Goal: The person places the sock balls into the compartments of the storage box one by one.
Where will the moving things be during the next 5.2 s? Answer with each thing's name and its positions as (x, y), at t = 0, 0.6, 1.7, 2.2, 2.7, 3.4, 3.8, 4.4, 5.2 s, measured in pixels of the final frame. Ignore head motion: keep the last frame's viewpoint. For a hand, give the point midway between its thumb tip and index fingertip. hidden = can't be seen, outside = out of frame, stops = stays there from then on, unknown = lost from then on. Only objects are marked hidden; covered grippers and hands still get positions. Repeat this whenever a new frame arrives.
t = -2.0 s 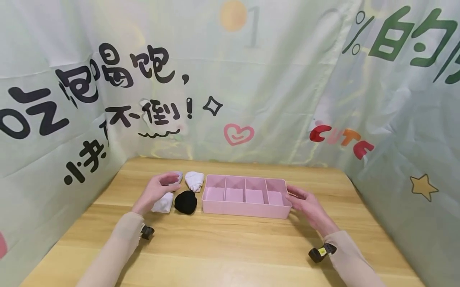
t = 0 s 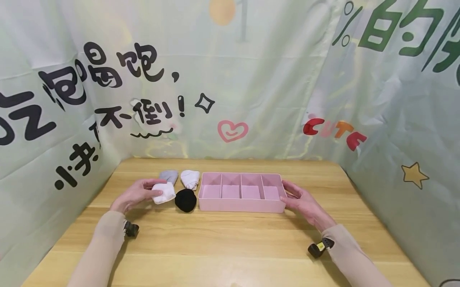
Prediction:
plain white sock ball: (163, 192) (176, 182) (207, 182) (211, 184) (211, 188) (211, 189) stops
left hand: (167, 189) (178, 178) (211, 176) (216, 178) (216, 181) (215, 183) (212, 181) (198, 185) (191, 198)

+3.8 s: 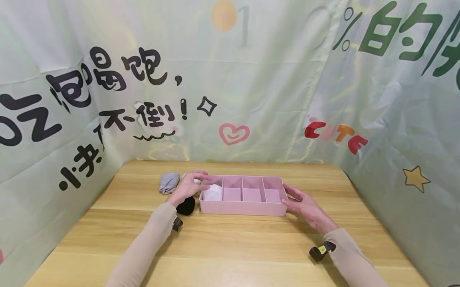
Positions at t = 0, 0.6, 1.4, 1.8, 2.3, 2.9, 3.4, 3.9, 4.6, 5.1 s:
black sock ball: (185, 206) (185, 206) (184, 203) (184, 201) (186, 192) (192, 183) (199, 180) (211, 181) (224, 184) (228, 186)
left hand: (214, 183) (200, 187) (192, 200) (192, 196) (193, 185) (198, 177) (204, 174) (215, 174) (229, 177) (234, 179)

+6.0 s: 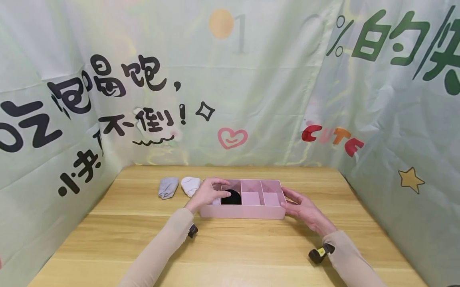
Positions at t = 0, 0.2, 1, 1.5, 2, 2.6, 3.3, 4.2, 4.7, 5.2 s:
gray sock ball: (168, 187) (168, 187) (168, 187) (168, 187) (168, 187) (168, 187) (168, 187) (169, 189) (174, 182) (186, 180)
left hand: (234, 190) (234, 189) (224, 184) (210, 184) (194, 183) (173, 179) (171, 181) (176, 185) (179, 178) (191, 176)

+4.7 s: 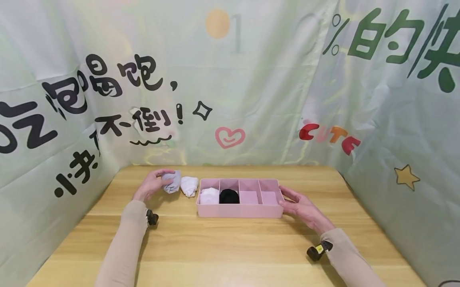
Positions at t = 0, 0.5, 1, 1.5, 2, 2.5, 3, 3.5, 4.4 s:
gray sock ball: (171, 182) (183, 179) (192, 179) (204, 178) (214, 179) (226, 183) (236, 185) (244, 188) (250, 195)
left hand: (177, 178) (189, 175) (199, 175) (211, 174) (220, 175) (231, 179) (241, 180) (246, 182) (244, 184)

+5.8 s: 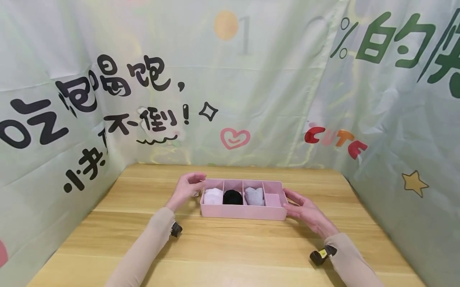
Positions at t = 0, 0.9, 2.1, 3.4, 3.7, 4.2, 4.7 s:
white sock ball with dark marks: (192, 185) (192, 185) (191, 187) (204, 176) (212, 179) (229, 182) (240, 185)
left hand: (208, 180) (194, 179) (195, 181) (211, 172) (219, 173) (234, 178) (245, 182)

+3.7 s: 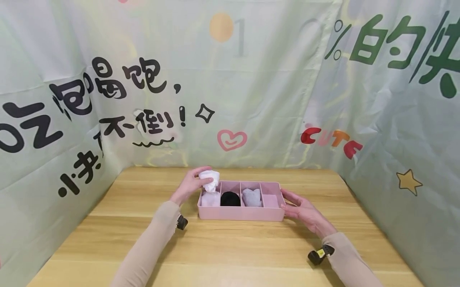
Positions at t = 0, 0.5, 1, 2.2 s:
white sock ball with dark marks: (209, 180) (226, 183) (237, 186) (264, 191)
left hand: (216, 175) (231, 180) (242, 183) (268, 188)

